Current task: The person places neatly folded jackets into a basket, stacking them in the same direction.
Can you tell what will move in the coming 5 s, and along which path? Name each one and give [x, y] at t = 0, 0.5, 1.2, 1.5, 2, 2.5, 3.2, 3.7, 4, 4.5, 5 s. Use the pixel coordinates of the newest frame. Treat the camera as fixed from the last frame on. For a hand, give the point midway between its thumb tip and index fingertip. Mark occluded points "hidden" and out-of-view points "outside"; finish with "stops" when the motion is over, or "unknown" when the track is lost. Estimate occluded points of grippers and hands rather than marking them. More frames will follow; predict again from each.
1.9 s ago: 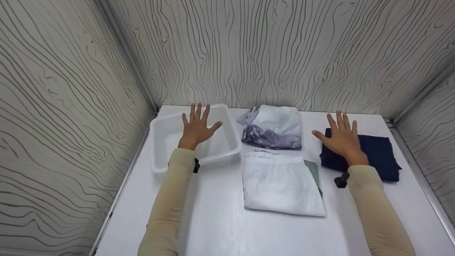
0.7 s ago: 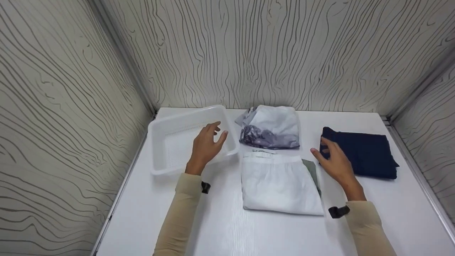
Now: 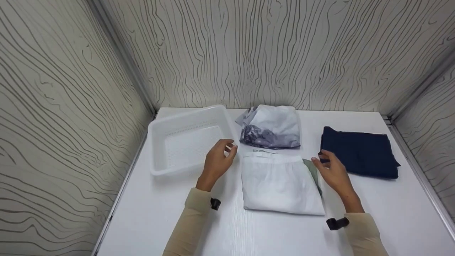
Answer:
left hand: [241, 150] [247, 162] [252, 178] [254, 176] [254, 178] [259, 179] [257, 177] [255, 176] [254, 173] [255, 169] [255, 166]
right hand: [323, 159] [322, 167] [319, 176] [317, 176] [312, 178] [311, 179] [301, 185] [300, 179] stops

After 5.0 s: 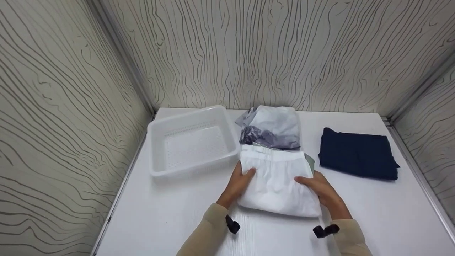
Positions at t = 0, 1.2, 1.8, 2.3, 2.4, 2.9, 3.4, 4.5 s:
folded white and green garment: [277, 181] [267, 155] [256, 141] [245, 126] [242, 124] [224, 118] [208, 119] [199, 135]
left hand: [255, 168] [244, 143] [238, 136] [227, 121] [223, 119] [207, 115] [190, 117] [183, 136]
right hand: [301, 181] [294, 150] [282, 139] [272, 124] [269, 121] [252, 113] [235, 113] [222, 129]

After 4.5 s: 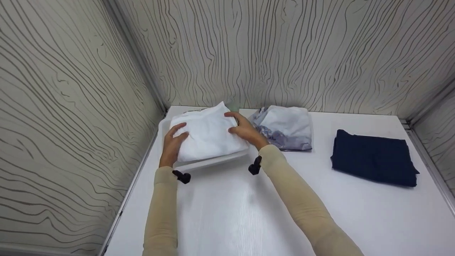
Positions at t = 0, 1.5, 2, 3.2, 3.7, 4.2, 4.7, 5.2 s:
folded white and green garment: [208, 134] [201, 144] stops
left hand: [193, 134] [192, 156] [192, 156] [239, 130] [260, 132] [264, 135] [272, 138] [270, 144]
right hand: [232, 128] [229, 157] [228, 154] [270, 139] [298, 135] [309, 140] [315, 144] [312, 149]

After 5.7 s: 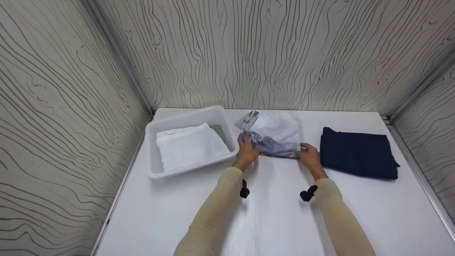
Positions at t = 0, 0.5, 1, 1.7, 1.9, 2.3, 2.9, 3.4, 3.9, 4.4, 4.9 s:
folded white and purple patterned jacket: [273, 135] [278, 148] [274, 156] [273, 160] [273, 161] [272, 162] [273, 163] [276, 161] [281, 153] [282, 146] [273, 136]
left hand: [257, 147] [254, 150] [253, 154] [255, 157] [260, 160] [262, 162] [260, 161] [263, 159] [267, 153] [267, 146] [258, 137]
right hand: [304, 154] [311, 168] [303, 171] [299, 164] [296, 166] [294, 165] [294, 166] [299, 164] [304, 156] [305, 149] [297, 140]

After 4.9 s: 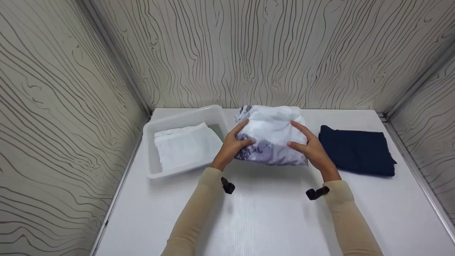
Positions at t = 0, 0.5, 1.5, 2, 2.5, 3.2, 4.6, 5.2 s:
folded white and purple patterned jacket: [272, 135] [257, 128] [238, 125] [225, 125] [215, 126] [200, 127] [191, 141] [189, 141]
left hand: [256, 136] [242, 130] [223, 127] [212, 129] [201, 131] [186, 133] [179, 148] [182, 156]
right hand: [295, 138] [281, 131] [260, 126] [249, 126] [238, 125] [228, 126] [218, 139] [218, 155]

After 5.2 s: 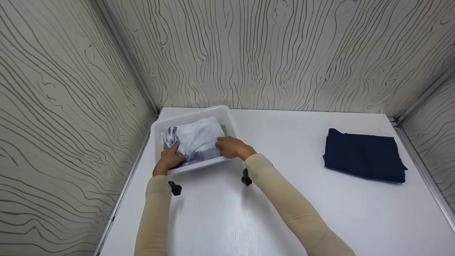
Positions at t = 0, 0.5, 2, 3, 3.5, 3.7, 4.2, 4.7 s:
left hand: [188, 155] [187, 155] [218, 140] [263, 140] [274, 139] [278, 139] [284, 140] [282, 140]
right hand: [223, 155] [224, 155] [260, 146] [322, 145] [361, 150] [377, 154] [401, 168] [391, 176]

